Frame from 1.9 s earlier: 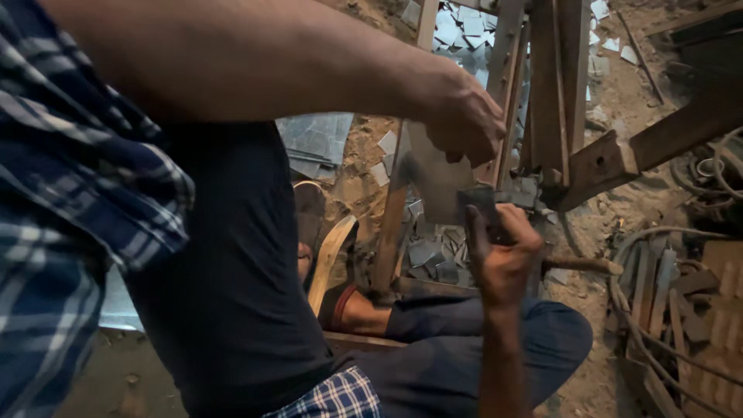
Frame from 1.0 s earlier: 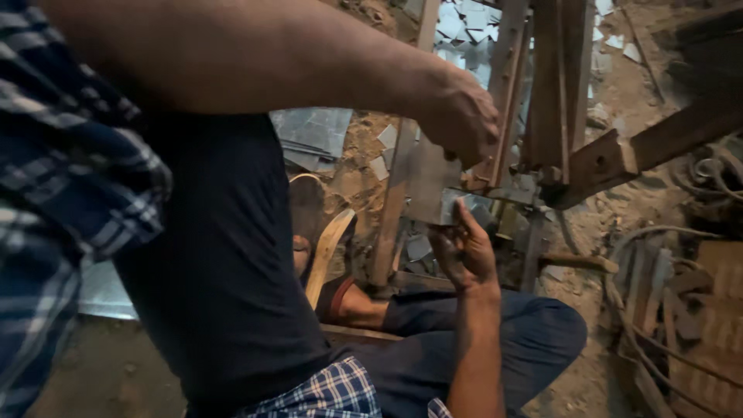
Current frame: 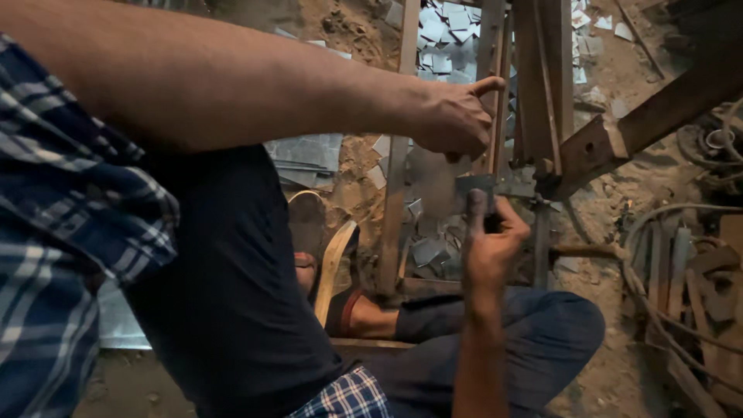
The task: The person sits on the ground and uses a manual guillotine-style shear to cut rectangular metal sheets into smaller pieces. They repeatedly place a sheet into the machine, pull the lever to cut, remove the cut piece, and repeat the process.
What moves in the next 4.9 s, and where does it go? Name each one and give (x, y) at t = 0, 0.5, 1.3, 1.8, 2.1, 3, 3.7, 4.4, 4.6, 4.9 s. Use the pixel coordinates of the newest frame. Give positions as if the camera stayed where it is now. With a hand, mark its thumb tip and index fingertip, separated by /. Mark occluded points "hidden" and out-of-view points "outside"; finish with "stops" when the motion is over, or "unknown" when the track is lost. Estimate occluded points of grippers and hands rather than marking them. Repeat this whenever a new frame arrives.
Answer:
small square metal piece: (475, 192) (472, 194) (477, 190) (480, 188) (491, 185) (480, 197) (469, 181) (466, 183) (471, 179) (483, 183)
left hand: (444, 152)/(435, 150) (447, 167)/(447, 167) (444, 173)/(454, 167) (449, 174)/(456, 168) (448, 172)/(453, 162) (449, 184)/(458, 176) (446, 171)/(457, 162) (444, 176)/(455, 168) (444, 175)/(459, 165) (448, 169)/(461, 162)
right hand: (474, 195)/(476, 204) (488, 190)/(475, 197) (477, 202)/(483, 192) (486, 188)/(479, 194) (503, 186)/(483, 202) (495, 197)/(488, 204) (481, 187)/(474, 197) (479, 189)/(471, 188) (482, 197)/(470, 192) (482, 192)/(494, 186)

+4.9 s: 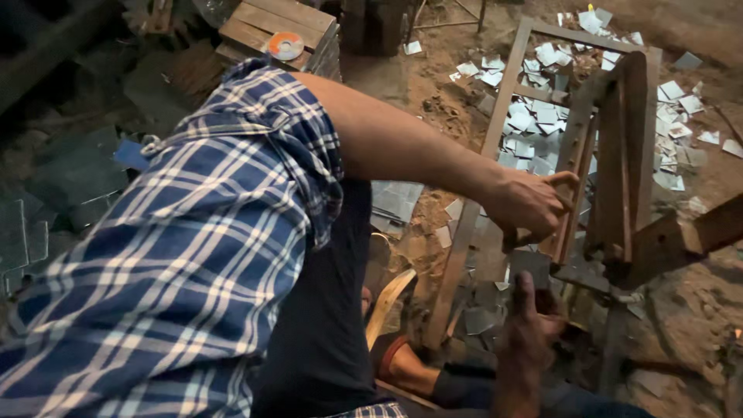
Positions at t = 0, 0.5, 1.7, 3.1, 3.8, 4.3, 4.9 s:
small square metal piece: (529, 271) (544, 283) (564, 285) (563, 287) (568, 284) (554, 288) (573, 291)
flat dull metal strip: hidden (507, 268) (530, 274) (535, 271) (547, 269) (539, 275) (540, 278)
left hand: (496, 251)/(509, 246) (520, 265)/(535, 263) (551, 276)/(572, 267) (573, 280)/(573, 267) (562, 267)/(580, 266) (549, 266)/(562, 268) (566, 275)/(582, 269)
right hand: (527, 279)/(540, 276) (547, 290)/(544, 293) (543, 290)/(551, 283) (550, 289)/(555, 289) (556, 292)/(567, 291) (551, 298)/(557, 295) (562, 304)/(609, 294)

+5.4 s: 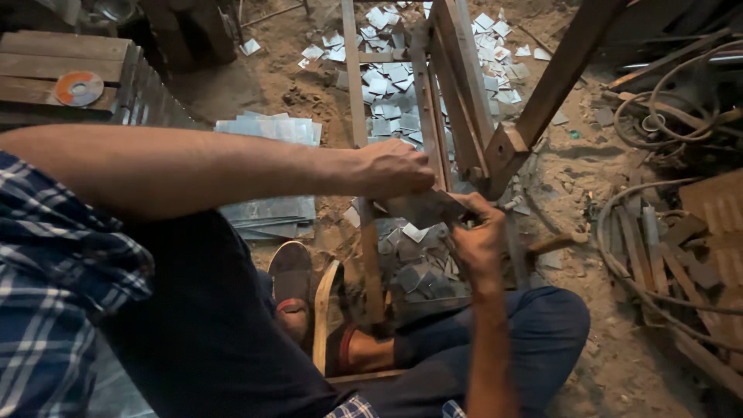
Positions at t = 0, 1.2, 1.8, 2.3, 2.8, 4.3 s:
small square metal piece: (447, 207) (432, 217) (439, 206) (439, 212) (455, 215) hidden
left hand: (416, 188)/(412, 186) (412, 196)/(400, 193) (416, 187)/(404, 183) (422, 193)/(407, 190) (417, 189)/(406, 187) outside
right hand: (442, 210)/(442, 195) (438, 201)/(428, 217) (446, 211)/(446, 209) (452, 219)/(451, 205) (479, 214)/(463, 216) unknown

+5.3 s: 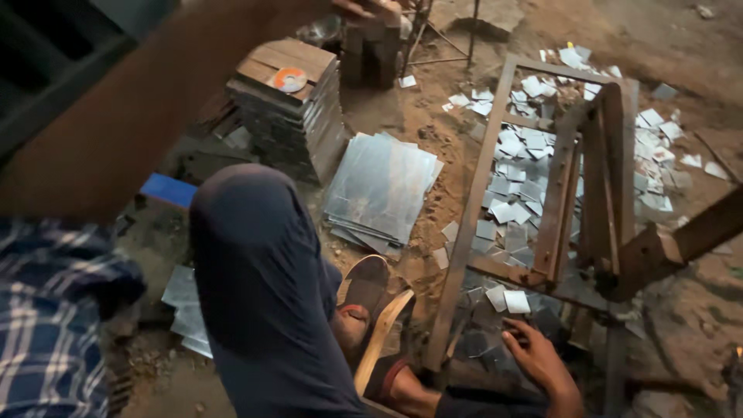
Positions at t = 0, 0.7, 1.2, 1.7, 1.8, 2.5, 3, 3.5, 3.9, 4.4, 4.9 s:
large rectangular metal sheet: (381, 186) (381, 186) (381, 186) (358, 169) (356, 168) (364, 169) (369, 139) (447, 244) (447, 264) (454, 263) (453, 270)
left hand: (388, 21)/(408, 15) (438, 128)/(445, 122) (364, 152)/(373, 141) (374, 145)/(385, 134) (369, 142)/(381, 131) (365, 123)/(375, 115) (380, 42)/(378, 38) (348, 134)/(369, 125) (372, 167)/(392, 169) (380, 174)/(394, 177) (410, 187)/(422, 188)
right hand: (506, 335)/(507, 325) (405, 262)/(406, 248) (359, 228)/(359, 206) (345, 226)/(353, 199) (343, 224)/(354, 202) (349, 214)/(347, 197) (382, 149)/(381, 145) (453, 289)/(449, 269) (452, 328)/(451, 294) (453, 329)/(467, 285) (503, 292)/(498, 297)

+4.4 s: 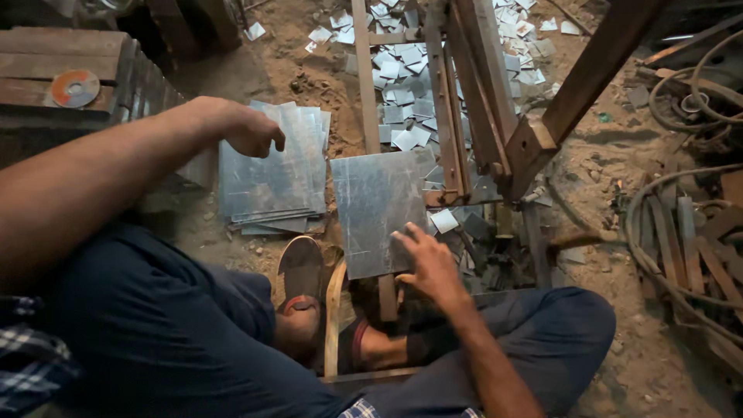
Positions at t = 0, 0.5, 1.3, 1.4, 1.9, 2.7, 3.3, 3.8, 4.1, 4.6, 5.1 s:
small metal wrench: hidden hidden (473, 251) (471, 256) (479, 254) (486, 214) stops
left hand: (266, 156)/(284, 152) (304, 157)/(318, 153) (308, 167)/(321, 161) (309, 162)/(324, 157) (303, 157)/(318, 151) (310, 174)/(321, 170) (310, 173)/(319, 169) (311, 173)/(321, 169) (312, 172)/(322, 169) (318, 180)/(327, 175) (313, 183)/(323, 176)
right hand: (402, 277)/(399, 231) (435, 220)/(432, 225) (466, 245)/(482, 234) (462, 251)/(481, 237) (477, 235)/(487, 236) (491, 213)/(491, 212) (483, 210)/(482, 214) (486, 207)/(482, 210) (480, 207)/(474, 216) (480, 209)/(471, 222) (473, 211)/(482, 214)

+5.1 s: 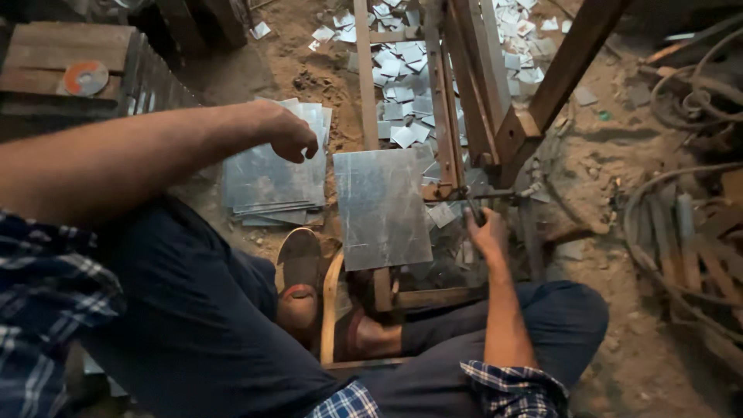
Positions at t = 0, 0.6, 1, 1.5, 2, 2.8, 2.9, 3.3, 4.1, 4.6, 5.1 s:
right hand: (465, 203)/(475, 206) (465, 207)/(479, 204) (466, 209)/(475, 209) (467, 213)/(474, 210) (466, 212)/(476, 209) (472, 205)/(482, 201) (471, 205)/(483, 199) (490, 209)/(496, 190) (493, 199)/(490, 183) (494, 204)/(497, 185) (488, 211)/(497, 185)

